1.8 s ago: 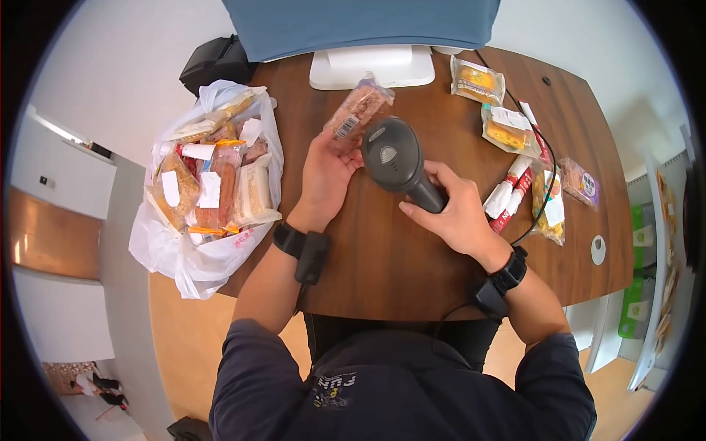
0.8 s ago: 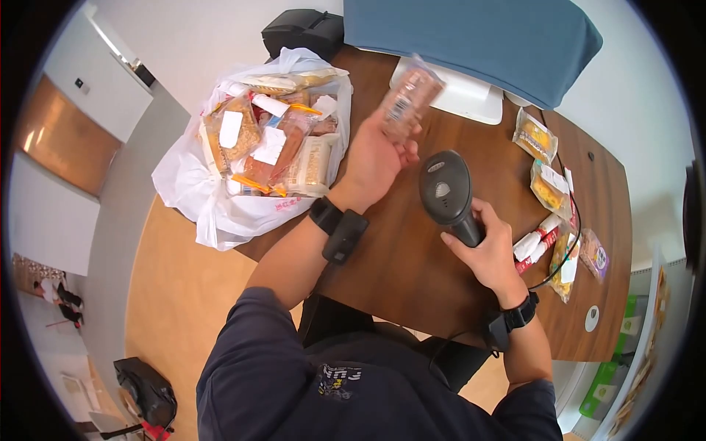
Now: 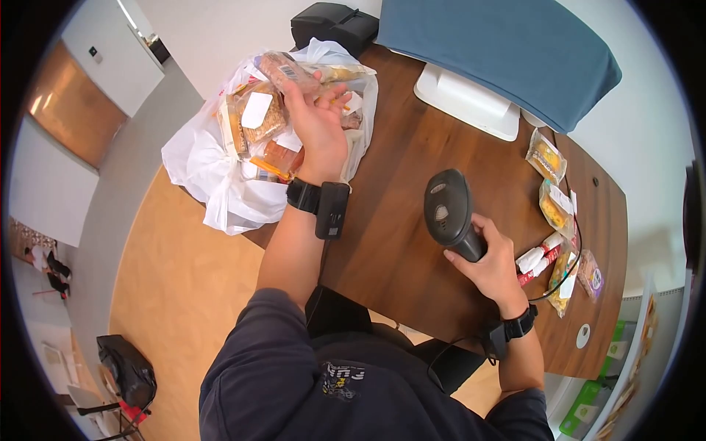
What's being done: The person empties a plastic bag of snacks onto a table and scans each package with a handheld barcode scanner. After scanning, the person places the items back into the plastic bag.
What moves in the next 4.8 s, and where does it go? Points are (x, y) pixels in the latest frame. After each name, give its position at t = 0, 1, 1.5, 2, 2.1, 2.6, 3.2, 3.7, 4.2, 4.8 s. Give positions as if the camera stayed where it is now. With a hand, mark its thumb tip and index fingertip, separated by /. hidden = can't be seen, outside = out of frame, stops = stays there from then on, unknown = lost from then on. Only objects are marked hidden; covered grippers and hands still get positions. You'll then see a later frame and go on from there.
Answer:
black handheld barcode scanner: (453, 216) (442, 226) (445, 224) (445, 227) (444, 227) (454, 219) (470, 204) (486, 196) (480, 199) (466, 209)
pinkish-brown snack in clear wrapper: (290, 75) (283, 76) (290, 91) (290, 91) (290, 91) (290, 91) (290, 91) (290, 91) (405, 120) (311, 79)
left hand: (285, 82)/(301, 71) (279, 81)/(319, 82) (346, 82)/(388, 102) (404, 111)/(434, 142) (411, 115)/(437, 144) (448, 150)/(447, 160) (477, 140)/(473, 141) (445, 132)/(450, 115) (417, 152)/(427, 113) (328, 92)/(329, 76)
right hand: (449, 255)/(467, 216) (443, 261)/(458, 223) (448, 255)/(464, 221) (450, 260)/(462, 226) (452, 260)/(463, 225) (456, 253)/(470, 220) (468, 240)/(483, 209) (479, 232)/(495, 202) (476, 237)/(491, 205) (466, 246)/(480, 212)

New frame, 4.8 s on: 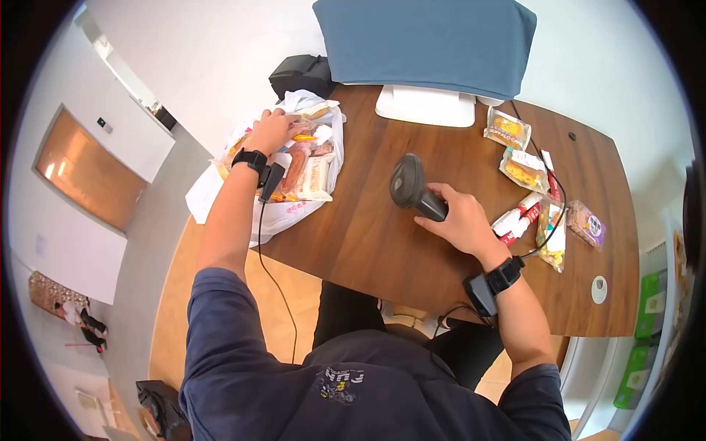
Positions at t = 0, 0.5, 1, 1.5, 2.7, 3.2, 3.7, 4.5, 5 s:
black handheld barcode scanner: (414, 187) (413, 193) (441, 167) (464, 154) (477, 149) (468, 151) (426, 178) (428, 177) (444, 160)
yellow buffalo cake packet: (507, 129) (507, 129) (507, 129) (507, 129) (433, 188) (392, 149) (394, 153) (401, 160) (391, 154)
left hand: (300, 130)/(299, 118) (311, 125)/(305, 115) (399, 141)/(402, 127) (478, 134)/(473, 127) (426, 198)/(424, 151) (378, 137)/(397, 133) (378, 137)/(406, 138) (390, 141)/(417, 145) (388, 147)/(396, 138)
right hand: (421, 218)/(430, 187) (424, 223)/(430, 192) (439, 200)/(452, 177) (459, 180)/(476, 165) (465, 171)/(482, 163) (455, 176)/(474, 163) (427, 210)/(436, 180) (429, 209)/(438, 182) (439, 191)/(452, 170)

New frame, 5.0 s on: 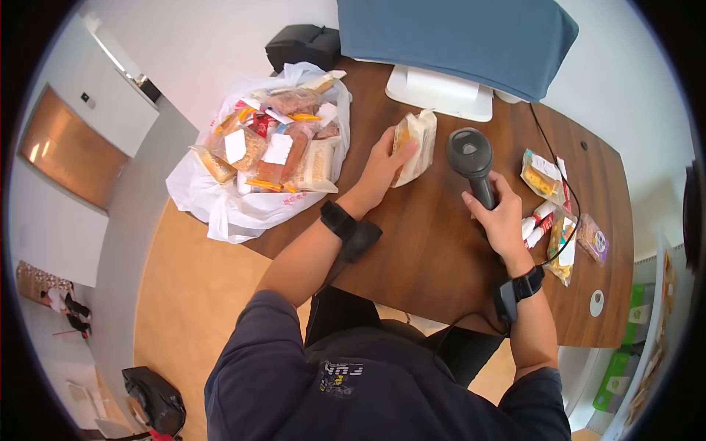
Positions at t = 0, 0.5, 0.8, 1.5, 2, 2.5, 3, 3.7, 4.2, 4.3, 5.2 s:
black handheld barcode scanner: (472, 162) (460, 171) (446, 182) (467, 172) (505, 153) (475, 171) (458, 174) (457, 177) (453, 181) (449, 183) (444, 192)
yellow buffalo cake packet: (414, 148) (295, 72) (272, 102) (271, 114) stops
sandwich cake in clear and teal wrapper: (544, 178) (544, 178) (544, 178) (544, 178) (544, 178) (469, 140) (413, 148) (412, 148) (395, 140) (394, 140) (373, 160)
left hand: (411, 139)/(417, 129) (308, 83)/(274, 61) (287, 115)/(256, 96) (446, 187)/(444, 170) (520, 189)/(531, 151) (442, 144)/(439, 139) (389, 123)/(401, 132) (383, 127)/(393, 132) (361, 123)/(376, 120) (362, 125)/(378, 121) (381, 127)/(405, 145)
right hand: (465, 196)/(478, 173) (459, 204)/(474, 175) (450, 218)/(462, 183) (466, 203)/(479, 178) (492, 186)/(513, 165) (468, 207)/(488, 173) (452, 206)/(462, 187) (452, 207)/(460, 196) (449, 213)/(456, 197) (447, 218)/(452, 198) (443, 230)/(448, 207)

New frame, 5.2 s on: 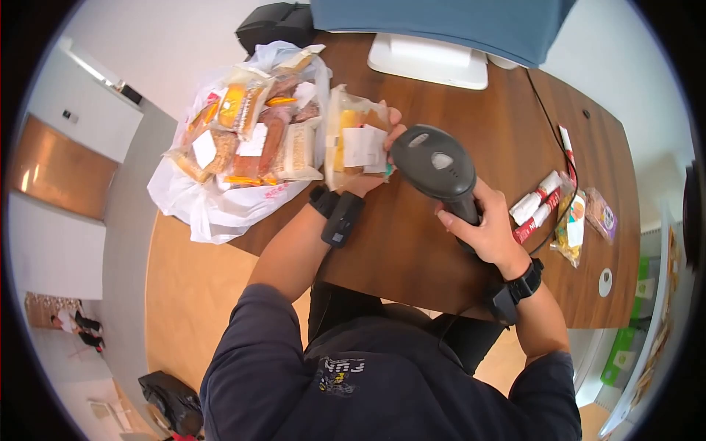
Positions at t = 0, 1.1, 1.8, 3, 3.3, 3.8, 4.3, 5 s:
black handheld barcode scanner: (440, 172) (473, 153) (475, 152) (483, 158) (482, 150) (483, 144) (484, 145) (497, 137)
sandwich cake in clear and teal wrapper: (357, 140) (306, 132) (157, 87) hidden hidden hidden hidden hidden
left hand: (362, 102)/(391, 121) (242, 112)/(270, 109) (137, 59)/(139, 67) (495, 123)/(495, 131) (434, 93)/(441, 110) (431, 99)/(439, 114) (434, 101)/(445, 114) (459, 138)/(461, 137)
right hand: (441, 215)/(446, 189) (473, 163)/(467, 169) (476, 161)/(469, 167) (477, 165)/(467, 173) (478, 162)/(469, 175) (483, 163)/(474, 175) (482, 169)/(472, 176) (490, 163)/(483, 163)

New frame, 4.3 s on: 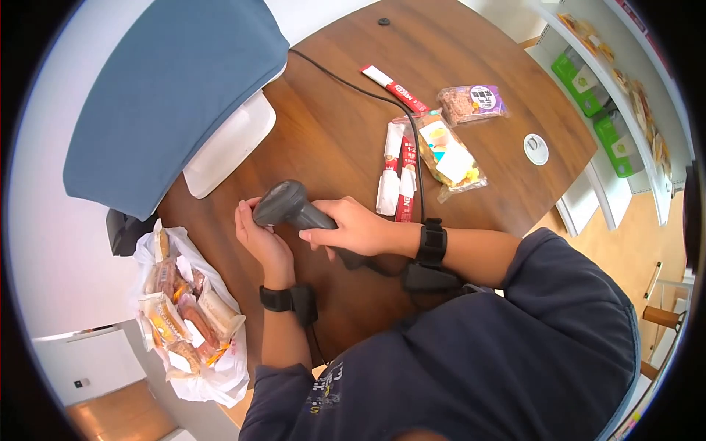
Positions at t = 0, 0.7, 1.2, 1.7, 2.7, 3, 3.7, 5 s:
black handheld barcode scanner: (292, 208) (292, 194) (285, 257) (282, 285) (287, 226) (279, 248) (278, 266) (289, 325)
red and white coffee stick: (390, 169) (390, 169) (396, 156) (271, 186) (254, 229) (244, 229) (131, 318) hidden
left hand: (239, 204)/(256, 201) (287, 195)/(289, 191) (398, 181)/(387, 153) (275, 199)/(269, 188) (232, 231)/(254, 217) (236, 229)/(241, 216) (137, 325)/(129, 318) (410, 184)/(393, 169)
right hand: (303, 236)/(311, 234) (304, 226)/(307, 219) (323, 287)/(308, 245) (326, 307)/(291, 274) (306, 262)/(310, 230) (304, 279)/(297, 240) (306, 291)/(290, 250) (321, 315)/(298, 300)

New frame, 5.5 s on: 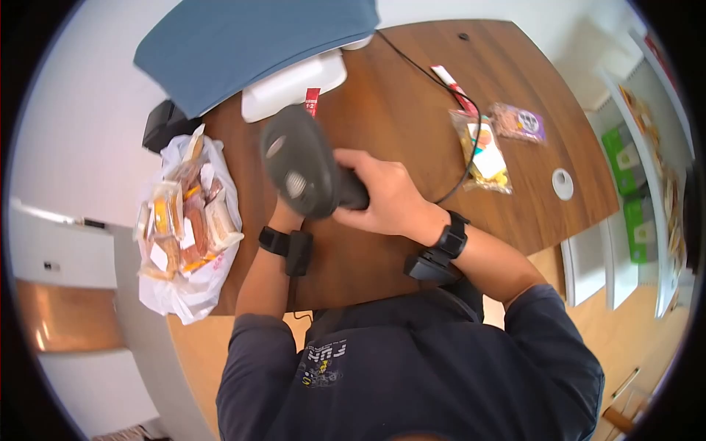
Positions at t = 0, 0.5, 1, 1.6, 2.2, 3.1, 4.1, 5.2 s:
black handheld barcode scanner: (309, 166) (321, 157) (321, 159) (330, 149) (322, 149) (309, 178) (310, 154) (316, 167)
red coffee stick with white label: (310, 108) (282, 139) (289, 137) (285, 138) (131, 176) (146, 221) stops
long yellow snack packet with white label: (484, 152) (484, 152) (484, 152) (484, 152) (484, 152) (484, 152) (482, 156) (272, 158)
left hand: (307, 151)/(314, 141) (274, 149)/(286, 147) (282, 149)/(293, 147) (275, 150)/(290, 151) (140, 189)/(133, 184) (225, 176)/(221, 169) (458, 136)/(451, 140) (273, 156)/(286, 149)
right hand: (332, 205)/(331, 155) (329, 190)/(337, 155) (327, 191)/(336, 158) (333, 182)/(344, 154) (325, 182)/(336, 156) (323, 209)/(327, 170) (341, 187)/(338, 140) (331, 200)/(328, 171)

